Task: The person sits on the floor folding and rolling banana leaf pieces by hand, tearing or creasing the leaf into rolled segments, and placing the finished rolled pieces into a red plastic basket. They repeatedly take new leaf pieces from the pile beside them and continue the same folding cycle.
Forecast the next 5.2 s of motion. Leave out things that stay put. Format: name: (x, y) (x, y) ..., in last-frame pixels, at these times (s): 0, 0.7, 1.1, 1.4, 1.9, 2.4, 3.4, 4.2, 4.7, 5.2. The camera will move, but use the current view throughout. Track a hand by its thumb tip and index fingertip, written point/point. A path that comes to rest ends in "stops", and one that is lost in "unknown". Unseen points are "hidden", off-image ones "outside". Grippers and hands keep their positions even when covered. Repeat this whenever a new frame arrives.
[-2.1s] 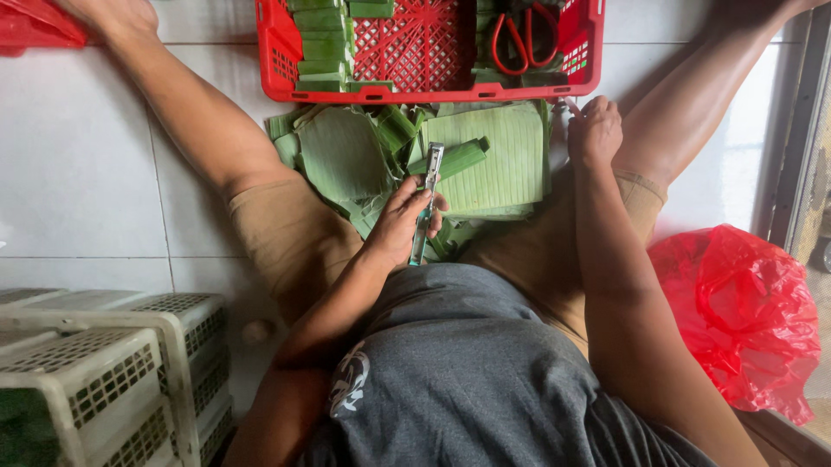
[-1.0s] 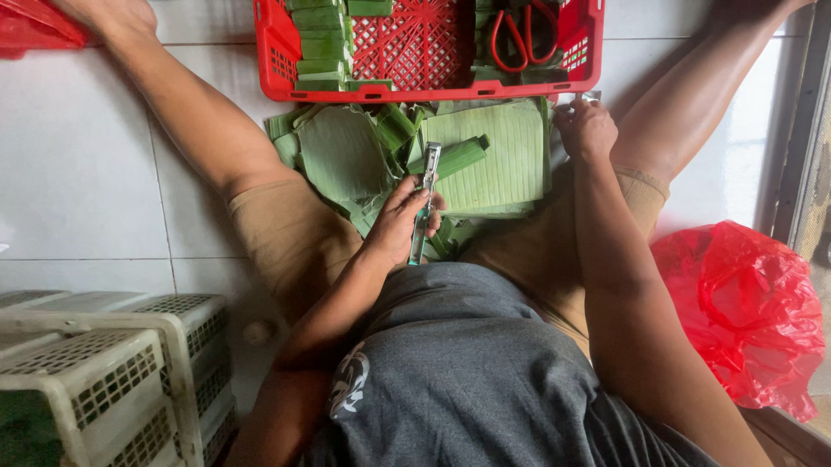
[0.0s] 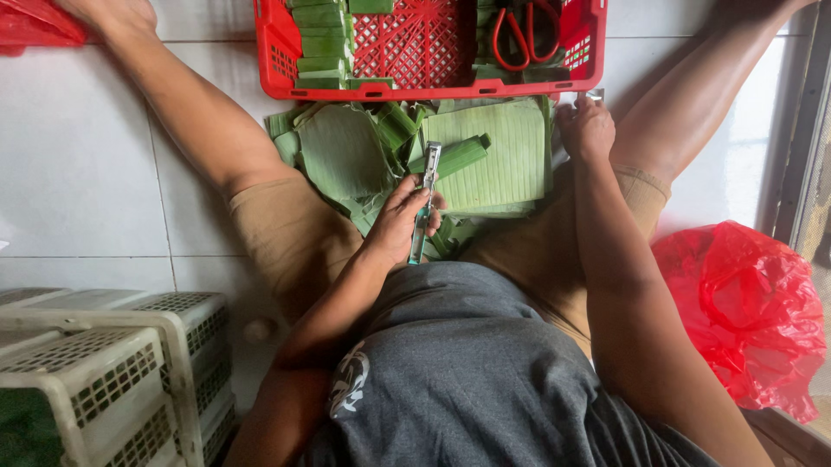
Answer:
metal and teal stapler: (425, 204) (424, 204) (426, 202) (424, 202) (430, 210) (425, 227) (424, 217) (420, 188) (457, 194) hidden
small strip of staples: hidden hidden hidden hidden (465, 171) (449, 191) hidden hidden hidden hidden
left hand: (425, 190)/(434, 185) (425, 189)/(434, 184) (427, 184)/(440, 182) (430, 167)/(434, 203) (436, 203)/(450, 165) (437, 207)/(462, 178) (426, 179)/(440, 170) (424, 169)/(428, 170) (461, 213)/(463, 189) (398, 185)/(407, 182)
right hand: (556, 102)/(574, 97) (572, 96)/(579, 88) (600, 88)/(601, 77) (576, 119)/(580, 105) (473, 173)/(469, 163) (459, 187)/(452, 178) (459, 180)/(448, 162) (442, 263)/(415, 256) (470, 176)/(451, 159) (454, 235)/(433, 205)

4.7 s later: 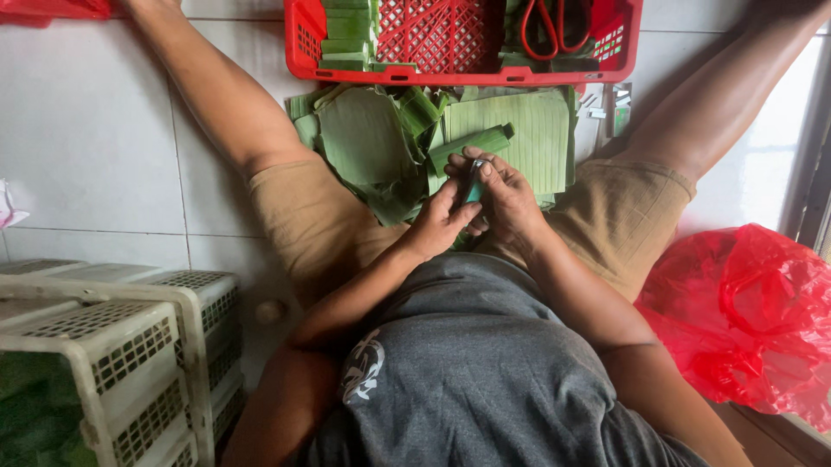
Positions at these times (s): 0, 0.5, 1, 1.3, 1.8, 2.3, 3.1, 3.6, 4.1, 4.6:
metal and teal stapler: (474, 185) hidden hidden hidden hidden hidden hidden hidden (486, 236) (482, 216)
rolled banana leaf tube: (471, 145) (471, 145) (461, 154) (457, 149) (473, 209) (471, 233) (468, 244) (469, 247) (451, 211) (454, 212)
left hand: (476, 204)/(479, 180) (414, 174)/(423, 171) (450, 196)/(454, 194) (464, 184)/(453, 166) (471, 214)/(472, 172) (467, 200)/(472, 191) (466, 230)/(455, 211) (474, 216)/(463, 219) (449, 174)/(461, 180) (456, 185)/(456, 186)
right hand: (489, 168)/(469, 150) (468, 227)/(448, 196) (490, 153)/(474, 133) (480, 169)/(479, 142) (495, 192)/(495, 178) (491, 201)/(488, 197) (479, 227)/(480, 220) (481, 212)/(483, 210) (486, 198)/(474, 195) (465, 223)/(474, 177)

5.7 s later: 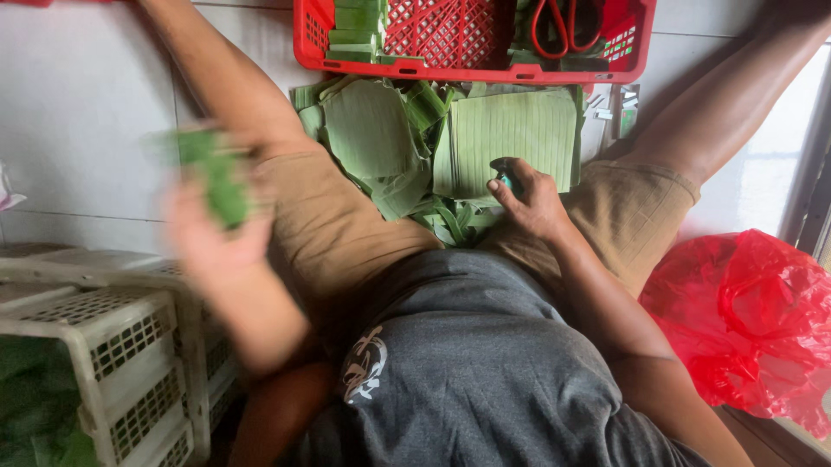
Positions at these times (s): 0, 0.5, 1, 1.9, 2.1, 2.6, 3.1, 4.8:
rounded grey-green banana leaf piece: (369, 128) (369, 128) (357, 129) (453, 166) (467, 163) (459, 174) (463, 184) (451, 170)
left hand: (197, 188)/(212, 158) (283, 153)/(268, 135) (443, 123)/(414, 103) (448, 183)/(456, 173) (434, 163)/(428, 149) (439, 147)/(457, 142) (459, 170)/(459, 150) (454, 151)/(458, 142)
right hand: (491, 184)/(498, 163) (500, 164)/(494, 145) (486, 177)/(487, 161) (464, 166)/(456, 162) (479, 169)/(474, 151) (477, 175)/(476, 156) (469, 181)/(467, 171) unknown

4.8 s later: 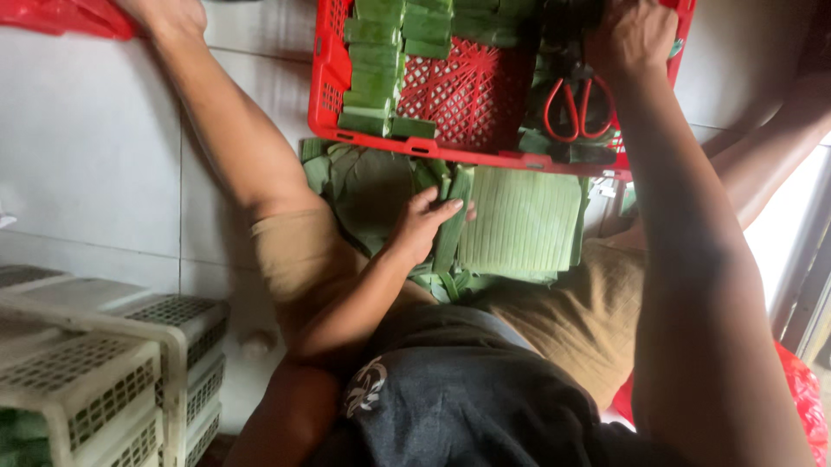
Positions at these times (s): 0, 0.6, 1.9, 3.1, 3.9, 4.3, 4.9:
rounded grey-green banana leaf piece: (452, 221) (473, 233) hidden hidden hidden hidden hidden
small dark green banana leaf strip: hidden (460, 226) (462, 238) (500, 194) (496, 199) (498, 201) hidden
pale green rectangular banana leaf sheet: (522, 221) (522, 221) (522, 221) (520, 206) (484, 219) (443, 219) (472, 262)
left hand: (457, 203)/(461, 193) (457, 192)/(469, 198) (452, 227)/(460, 225) (466, 188)/(458, 187) (455, 188)/(452, 191) (405, 191)/(428, 184) (463, 241)/(465, 219)

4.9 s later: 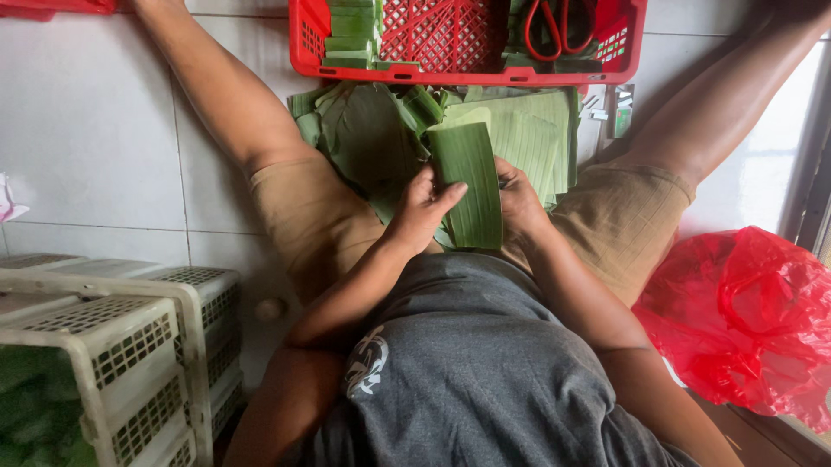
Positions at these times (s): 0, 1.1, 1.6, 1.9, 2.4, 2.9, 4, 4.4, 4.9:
pale green rectangular banana leaf sheet: (467, 184) (456, 171) (461, 196) (468, 214) (466, 231) (468, 233) (464, 227) (442, 235) (435, 248)
left hand: (460, 185)/(460, 164) (463, 190)/(464, 163) (465, 192)/(459, 167) (474, 201)/(467, 170) (457, 186)/(463, 180) (455, 187)/(464, 182) (460, 178)/(478, 188) (460, 186)/(465, 195) (470, 204)/(462, 203)
right hand: (471, 187)/(470, 172) (456, 203)/(470, 169) (472, 201)/(475, 178) (479, 188)/(483, 160) (482, 182)/(483, 184) (479, 200)/(481, 191) (495, 186)/(496, 188) (472, 225)/(481, 193) (467, 236)/(482, 209)

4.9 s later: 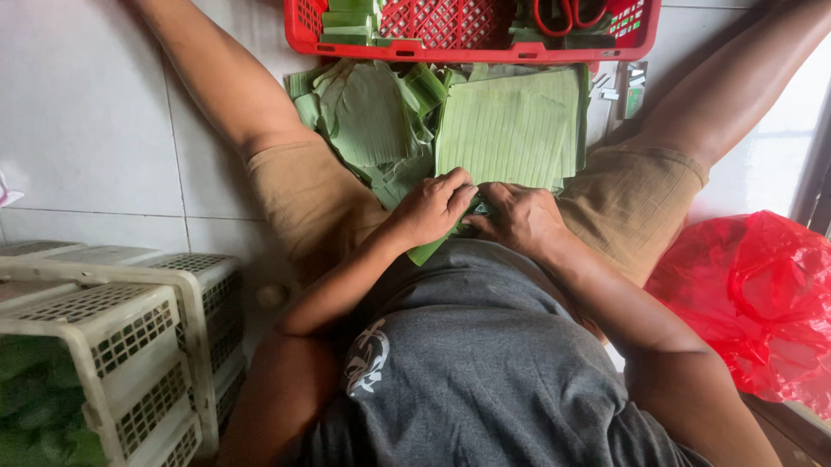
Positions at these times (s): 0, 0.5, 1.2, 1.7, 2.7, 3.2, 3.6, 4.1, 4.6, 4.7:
metal and teal stapler: (478, 208) (489, 196) (505, 206) hidden hidden hidden hidden (479, 210) stops
pale green rectangular banana leaf sheet: (438, 233) (442, 223) (467, 171) (480, 220) (477, 234) (479, 234) (466, 210) (453, 224) (449, 232) (449, 234)
left hand: (473, 189)/(465, 188) (462, 176)/(464, 183) (477, 187)/(464, 144) (476, 193)/(481, 182) (477, 223)/(467, 200) (481, 204)/(479, 202) (463, 171)/(472, 180) (465, 186)/(460, 189) (469, 193)/(466, 191) (470, 197)/(466, 195)
right hand: (471, 221)/(486, 194) (481, 202)/(482, 165) (489, 210)/(496, 183) (498, 196)/(502, 184) (490, 218)/(492, 208) (495, 201)/(495, 199) (494, 186)/(491, 182) (467, 230)/(478, 180) (468, 226)/(481, 197) (468, 225)/(484, 201)

